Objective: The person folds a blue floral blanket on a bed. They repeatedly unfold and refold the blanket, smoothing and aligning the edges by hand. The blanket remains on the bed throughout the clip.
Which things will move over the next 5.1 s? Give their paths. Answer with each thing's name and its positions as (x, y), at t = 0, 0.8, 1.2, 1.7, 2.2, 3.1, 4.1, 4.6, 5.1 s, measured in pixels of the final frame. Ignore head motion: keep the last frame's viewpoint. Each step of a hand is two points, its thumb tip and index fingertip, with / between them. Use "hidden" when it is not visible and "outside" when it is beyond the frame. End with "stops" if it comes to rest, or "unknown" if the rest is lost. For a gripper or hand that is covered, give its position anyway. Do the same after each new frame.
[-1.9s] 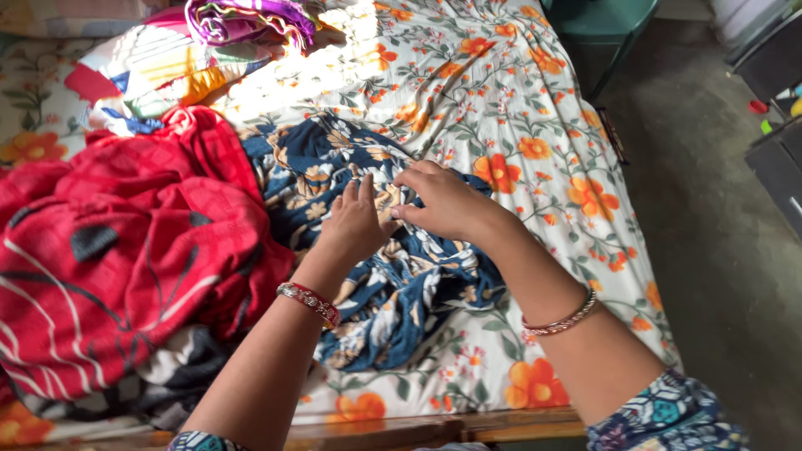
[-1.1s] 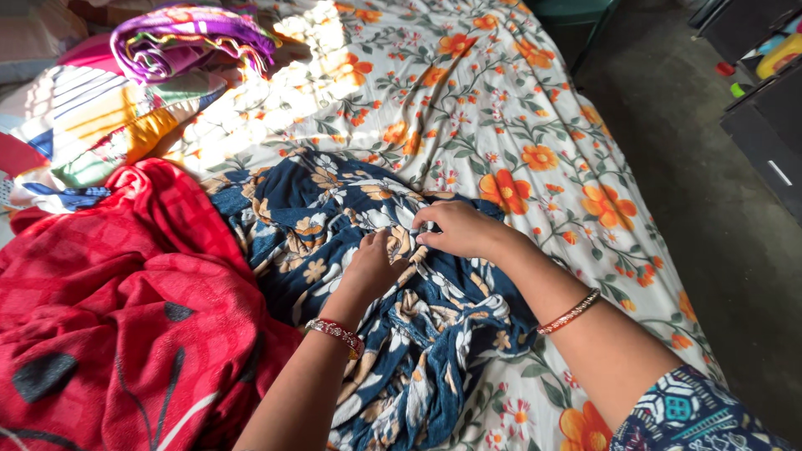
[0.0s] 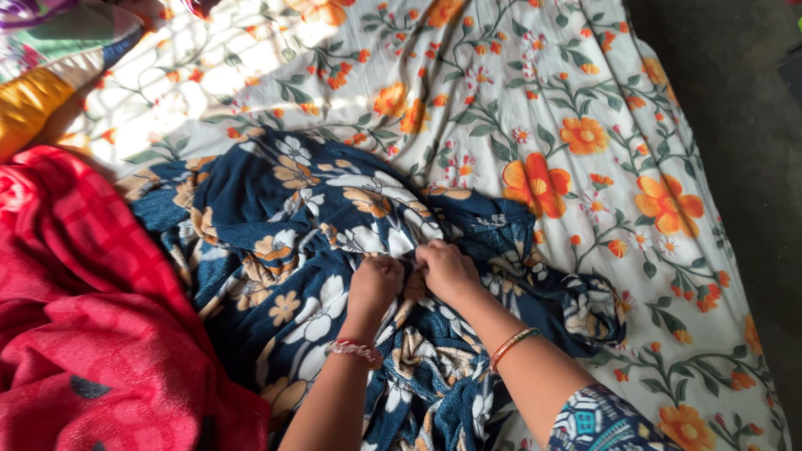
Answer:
blue floral blanket: (370, 288) outside outside hidden hidden hidden hidden outside outside
left hand: (399, 261)/(397, 261) (345, 380)/(332, 384) unknown
right hand: (429, 270)/(422, 264) (390, 304)/(394, 284) outside unknown

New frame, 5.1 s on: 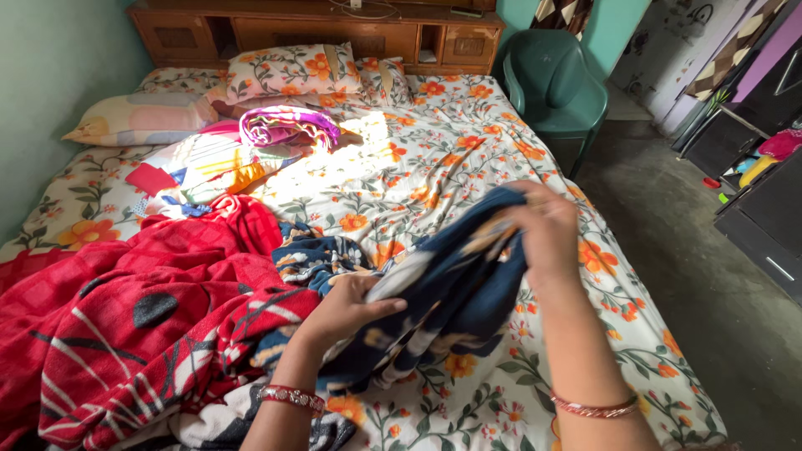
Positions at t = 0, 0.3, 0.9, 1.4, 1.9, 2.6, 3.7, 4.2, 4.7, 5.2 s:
blue floral blanket: (407, 301) (417, 309) (399, 313) (390, 311) (365, 328) (398, 304) (411, 297) (437, 266) (422, 294) (446, 262)
left hand: (403, 304)/(389, 298) (398, 298)/(383, 305) (396, 299)/(384, 297) (394, 236)/(389, 230) (356, 269)/(325, 285) (466, 184)/(429, 172) (447, 192)/(421, 168) (314, 249)/(304, 251) (464, 171)/(440, 151) (309, 258)/(308, 253)
right hand: (511, 214)/(504, 194) (509, 241)/(516, 208) (448, 235)/(444, 228) (425, 256)/(418, 198) (375, 233)/(369, 231) (428, 193)/(416, 184) (476, 162)/(465, 158) (586, 125)/(583, 110) (481, 169)/(472, 160) (617, 105)/(621, 90)

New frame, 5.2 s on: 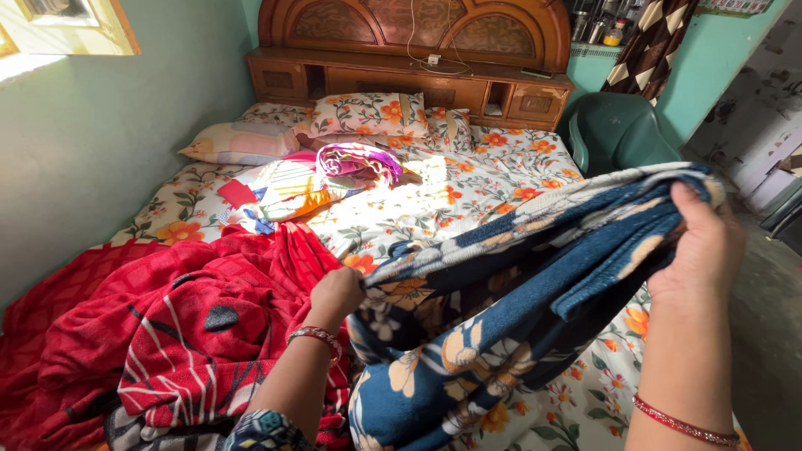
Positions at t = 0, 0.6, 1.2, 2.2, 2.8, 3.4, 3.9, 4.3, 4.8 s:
blue floral blanket: (489, 313) (444, 352) (453, 318) (421, 360) (398, 385) (418, 391) (430, 381) stops
left hand: (360, 287)/(360, 283) (474, 240)/(482, 202) (407, 240)/(409, 234) (374, 213)/(389, 187) (367, 245)/(366, 209) (418, 288)/(421, 268) (422, 274)/(424, 258) (415, 274)/(417, 271) (434, 279)/(433, 273)
right hand: (675, 188)/(681, 175) (483, 258)/(484, 253) (559, 208)/(556, 205) (444, 304)/(436, 292) (405, 321)/(395, 299) (436, 306)/(431, 287) (440, 298)/(445, 283) (434, 292)/(440, 279) (438, 286)/(457, 265)

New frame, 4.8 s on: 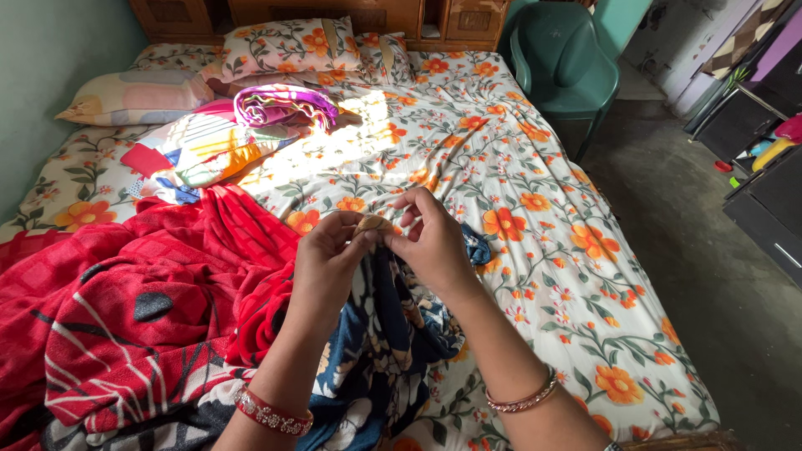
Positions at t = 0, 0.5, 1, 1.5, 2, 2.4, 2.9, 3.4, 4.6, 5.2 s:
blue floral blanket: (382, 341) (382, 350) (373, 344) (376, 340) (361, 327) (382, 307) (385, 294) (392, 269) (415, 184) (393, 204)
left hand: (374, 231)/(373, 224) (371, 229)/(373, 219) (349, 244)/(346, 236) (352, 269)/(345, 245) (317, 292)/(287, 279) (371, 341)/(343, 325) (400, 348)/(354, 338) (318, 285)/(307, 288) (358, 233)/(348, 236) (384, 328)/(381, 325)
right hand: (381, 237)/(399, 211) (375, 234)/(369, 227) (390, 222)/(373, 205) (383, 176)/(381, 148) (374, 183)/(371, 161) (384, 220)/(372, 190) (423, 247)/(406, 210) (431, 213)/(423, 178) (509, 196)/(508, 191) (459, 253)/(453, 250)

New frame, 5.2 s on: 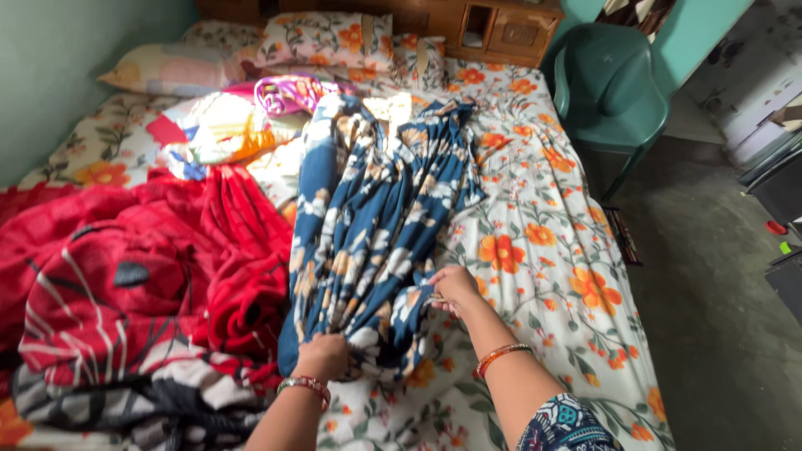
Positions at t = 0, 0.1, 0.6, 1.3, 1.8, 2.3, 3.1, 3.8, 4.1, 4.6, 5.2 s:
blue floral blanket: (373, 225) (372, 223) (371, 13) (338, 202) (301, 217) (251, 196) (275, 214) (291, 190) (323, 194) (365, 197) (333, 203)
left hand: (340, 355)/(340, 351) (343, 328)/(343, 322) outside (353, 258)/(341, 227) (338, 304)/(337, 284) (287, 267)/(281, 227) (270, 250)/(279, 216) (304, 271)/(288, 270) (296, 249)/(284, 246) (318, 230)/(310, 220) (315, 239)/(305, 230)
right hand: (437, 287)/(431, 283) (433, 275)/(426, 270) outside (345, 220)/(333, 205) (350, 262)/(338, 262) (322, 218)/(314, 210) (309, 156)/(306, 157) (467, 62)/(474, 63) (650, 100)/(655, 102) (536, 140)/(544, 125) (336, 237)/(329, 224)

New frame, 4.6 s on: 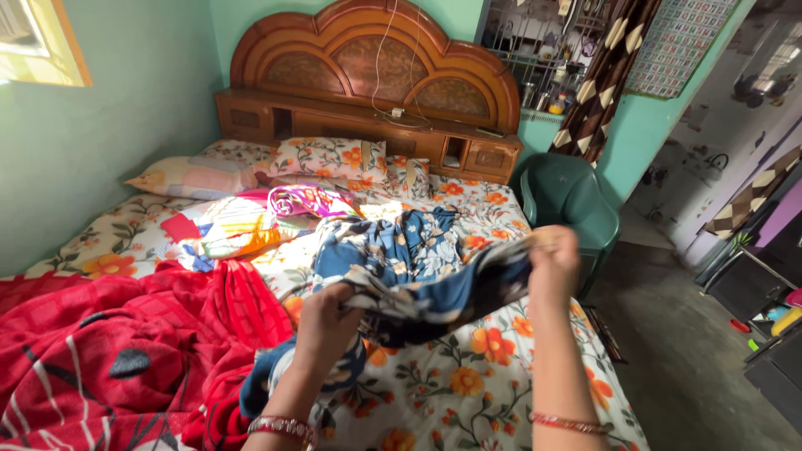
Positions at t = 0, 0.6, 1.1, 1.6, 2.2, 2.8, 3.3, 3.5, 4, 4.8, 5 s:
blue floral blanket: (401, 282) (379, 285) (362, 302) (363, 301) (365, 289) (358, 300) (368, 289) (369, 293) (374, 292) stops
left hand: (361, 309)/(354, 299) (366, 314)/(355, 307) (351, 377)/(328, 367) (339, 369)/(340, 355) (342, 308)/(335, 304) (296, 280)/(297, 278) (316, 344)/(333, 335) (333, 363)/(344, 354) (367, 368)/(340, 359) (307, 324)/(306, 317) (323, 344)/(307, 337)
right hand: (534, 241)/(539, 231) (378, 314)/(372, 303) (392, 279)/(384, 264) (376, 273)/(370, 264) (377, 275)/(371, 265) (384, 277)/(377, 266) (400, 262)/(397, 254) (402, 257)/(399, 249) (419, 244)/(416, 234) (481, 245)/(484, 232) (483, 246)/(486, 233)

